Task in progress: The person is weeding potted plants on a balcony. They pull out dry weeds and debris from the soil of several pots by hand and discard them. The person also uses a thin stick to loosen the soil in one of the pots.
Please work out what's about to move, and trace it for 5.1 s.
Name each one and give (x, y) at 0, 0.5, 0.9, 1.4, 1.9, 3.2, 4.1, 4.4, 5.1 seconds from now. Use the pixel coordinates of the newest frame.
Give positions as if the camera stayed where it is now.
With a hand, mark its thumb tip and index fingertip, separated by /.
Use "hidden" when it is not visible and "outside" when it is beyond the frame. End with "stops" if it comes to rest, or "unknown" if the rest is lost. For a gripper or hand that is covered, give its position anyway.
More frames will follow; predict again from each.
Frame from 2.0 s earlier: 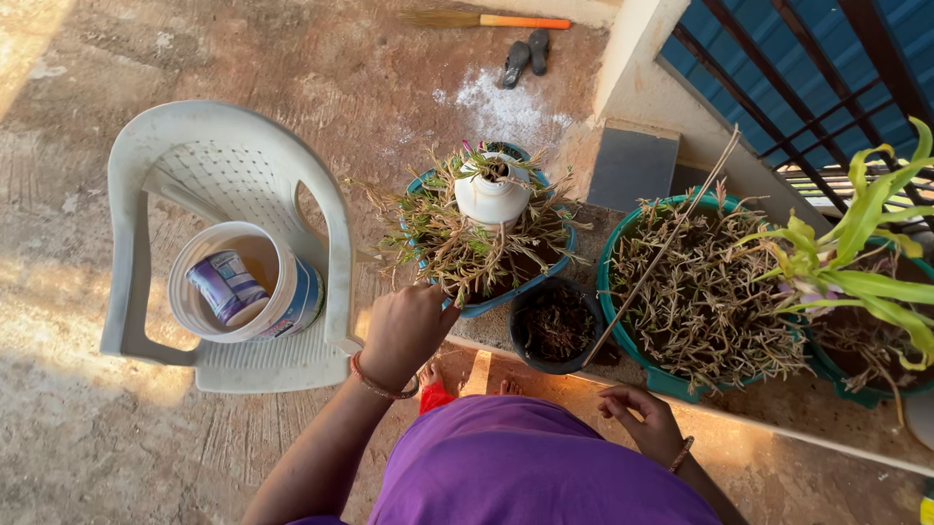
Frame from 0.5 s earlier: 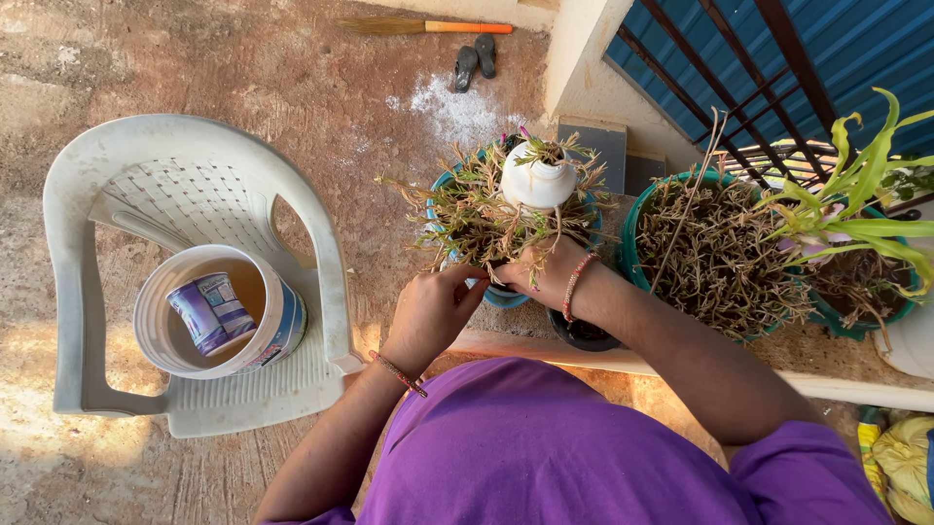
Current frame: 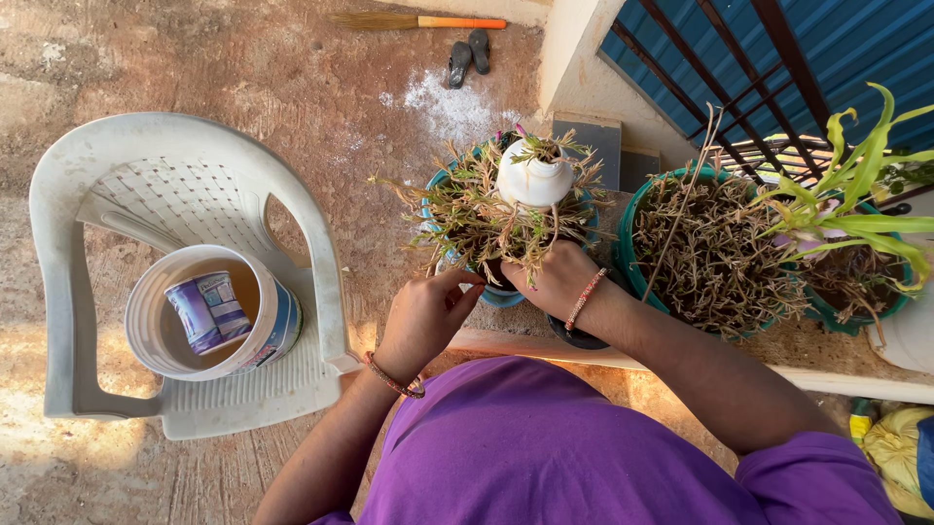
thin dry weed stem: hidden (538, 259) (568, 279) (635, 308) (620, 304) hidden hidden hidden hidden
left hand: (479, 291)/(478, 283) (490, 292)/(488, 284) (523, 311)/(525, 301) (577, 351)/(580, 345) (578, 311)/(571, 305) (472, 306)/(468, 303) (439, 281)/(454, 267) (441, 286)/(460, 267) (438, 292)/(464, 255)
right hand: (523, 271)/(519, 266) (551, 272)/(559, 260) (596, 286)/(590, 279) (666, 332)/(661, 323) (632, 321)/(642, 314) (652, 321)/(662, 313) (511, 308)/(490, 259) (511, 312)/(493, 272) (509, 315)/(498, 267)

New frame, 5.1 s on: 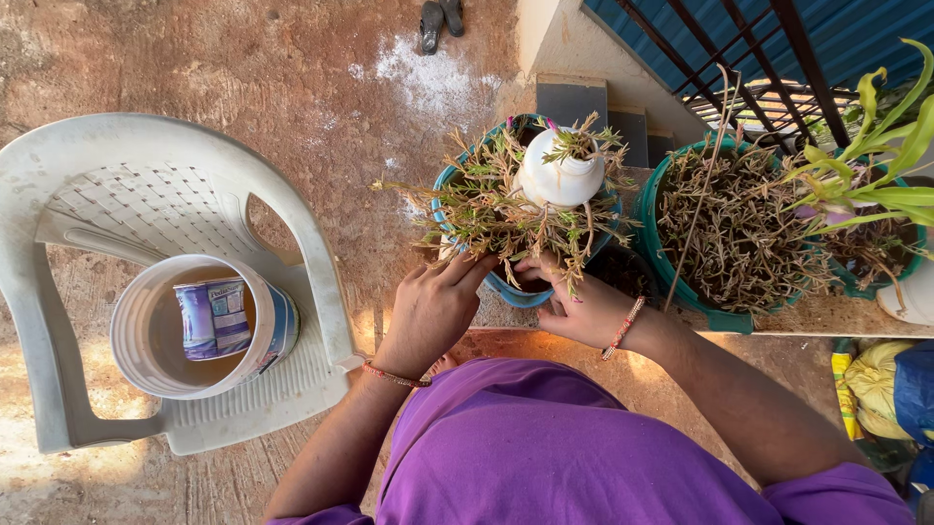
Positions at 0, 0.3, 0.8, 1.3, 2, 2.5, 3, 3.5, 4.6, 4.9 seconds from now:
left hand: (467, 295)/(493, 255) (469, 294)/(495, 255) (469, 293)/(494, 254) (475, 291)/(499, 251) (553, 324)/(559, 308) (693, 295)/(699, 274) (701, 308)/(708, 290) (691, 273)/(687, 277) (748, 313)/(755, 299) (754, 314)/(755, 296)
right hand: (537, 310)/(522, 261) (540, 316)/(523, 267) (544, 308)/(528, 272) (556, 303)/(544, 273) (694, 279)/(692, 263) (701, 300)/(704, 277) (719, 259)/(721, 250) (808, 296)/(817, 286) (805, 207)/(832, 176) (824, 221)/(847, 194)

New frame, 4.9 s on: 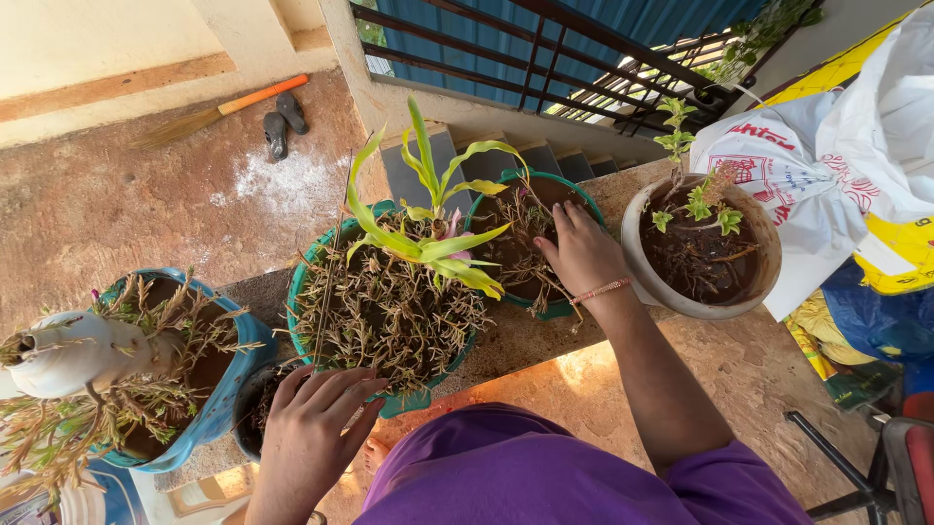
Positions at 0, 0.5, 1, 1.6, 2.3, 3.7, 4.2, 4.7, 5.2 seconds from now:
small green pot with sparse stems: (537, 244) (537, 244) (538, 243) (533, 245) (562, 292) (580, 388) (667, 331) (751, 265) (760, 251)
left hand: (380, 403)/(377, 384) (477, 381)/(478, 361) (547, 192)/(508, 155) (531, 199)/(494, 170) (521, 387)/(513, 344) (512, 408)/(509, 393) (583, 338)/(569, 328) (684, 253)/(641, 270) (712, 231)/(651, 258)
right hand: (537, 242)/(558, 205) (579, 299)/(580, 274) (575, 280)/(570, 285) (566, 286)/(570, 290) (602, 339)/(596, 327) (642, 432)/(632, 413) (751, 381)/(737, 377) (824, 300)/(797, 315) (818, 280)/(803, 311)

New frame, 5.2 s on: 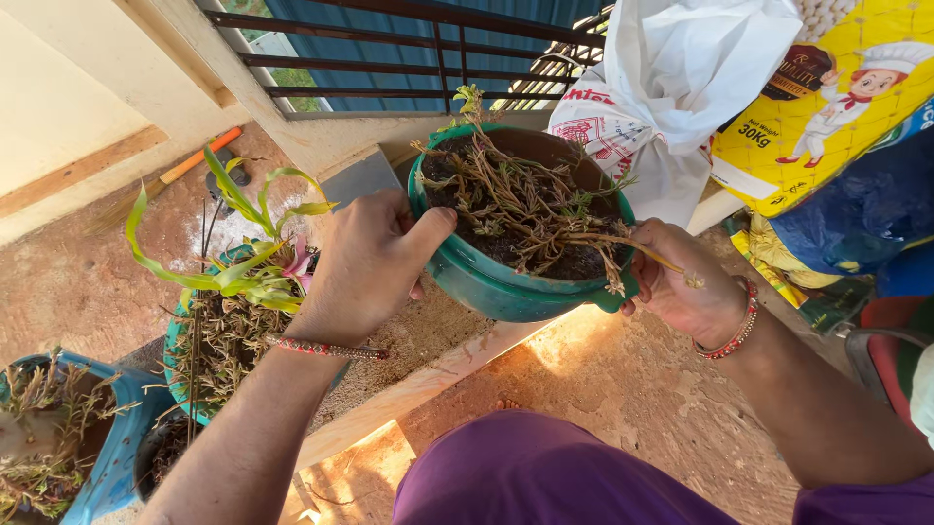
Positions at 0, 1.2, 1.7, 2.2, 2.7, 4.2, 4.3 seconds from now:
small green pot with sparse stems: (522, 219) (489, 260) (432, 339) (458, 315) (438, 309) (453, 285) (453, 284)
left hand: (448, 215)/(422, 250) (412, 319)/(399, 308) (380, 400)/(376, 388) (410, 364)/(403, 356) (412, 385)/(405, 370) (377, 470)/(387, 459) (373, 471)/(385, 456)
right hand: (641, 228)/(629, 261) (602, 274)/(579, 277) (514, 330)/(501, 323) (538, 316)/(528, 303) (510, 313)/(507, 303) (500, 343)/(507, 327) (490, 355)/(500, 337)

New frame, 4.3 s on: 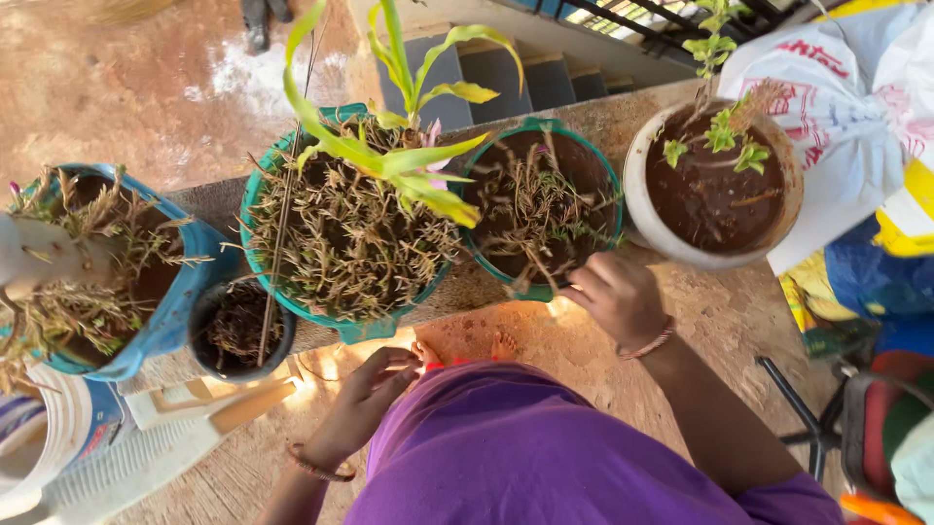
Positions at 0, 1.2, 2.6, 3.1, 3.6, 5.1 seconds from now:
large green pot with leafy plant: (350, 222) (350, 222) (350, 222) (330, 231) (319, 214) (326, 212)
left hand: (408, 372)/(417, 360) (527, 327)/(532, 308) (492, 308)/(500, 278) (419, 295)/(412, 272) (377, 307)/(369, 278) (540, 316)/(543, 280)
right hand: (556, 290)/(576, 276) (577, 289)/(593, 263) (566, 303)/(587, 258) (547, 308)/(550, 266) (522, 311)/(529, 278) (566, 313)/(580, 256)

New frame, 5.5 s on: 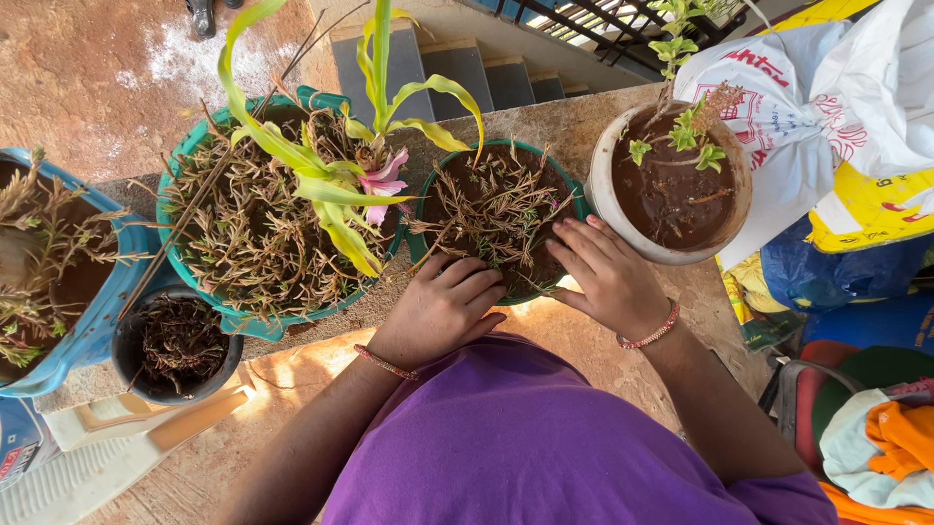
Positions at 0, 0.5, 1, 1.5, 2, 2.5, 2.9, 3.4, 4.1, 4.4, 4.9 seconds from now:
small dry weed scrap: hidden hidden hidden hidden hidden hidden (569, 241) (418, 277) (114, 349) (138, 333) hidden
left hand: (500, 320)/(500, 289) (483, 332)/(489, 306) (459, 337)/(458, 319) (453, 339)/(448, 323) (450, 341)/(446, 325) (452, 340)/(449, 323) (458, 338)/(453, 322) (452, 338)/(449, 321) (286, 405)/(277, 394) (286, 401)/(277, 387) (294, 393)/(288, 377)
right hand: (555, 297)/(554, 247) (566, 254)/(553, 232) (555, 267)/(548, 262) (552, 268)/(549, 258) (555, 252)/(547, 243) (553, 258)/(558, 249) (579, 248)/(578, 238) (638, 237)/(639, 228) (127, 346)/(120, 341) (143, 328)/(151, 317) (246, 329)/(226, 326)

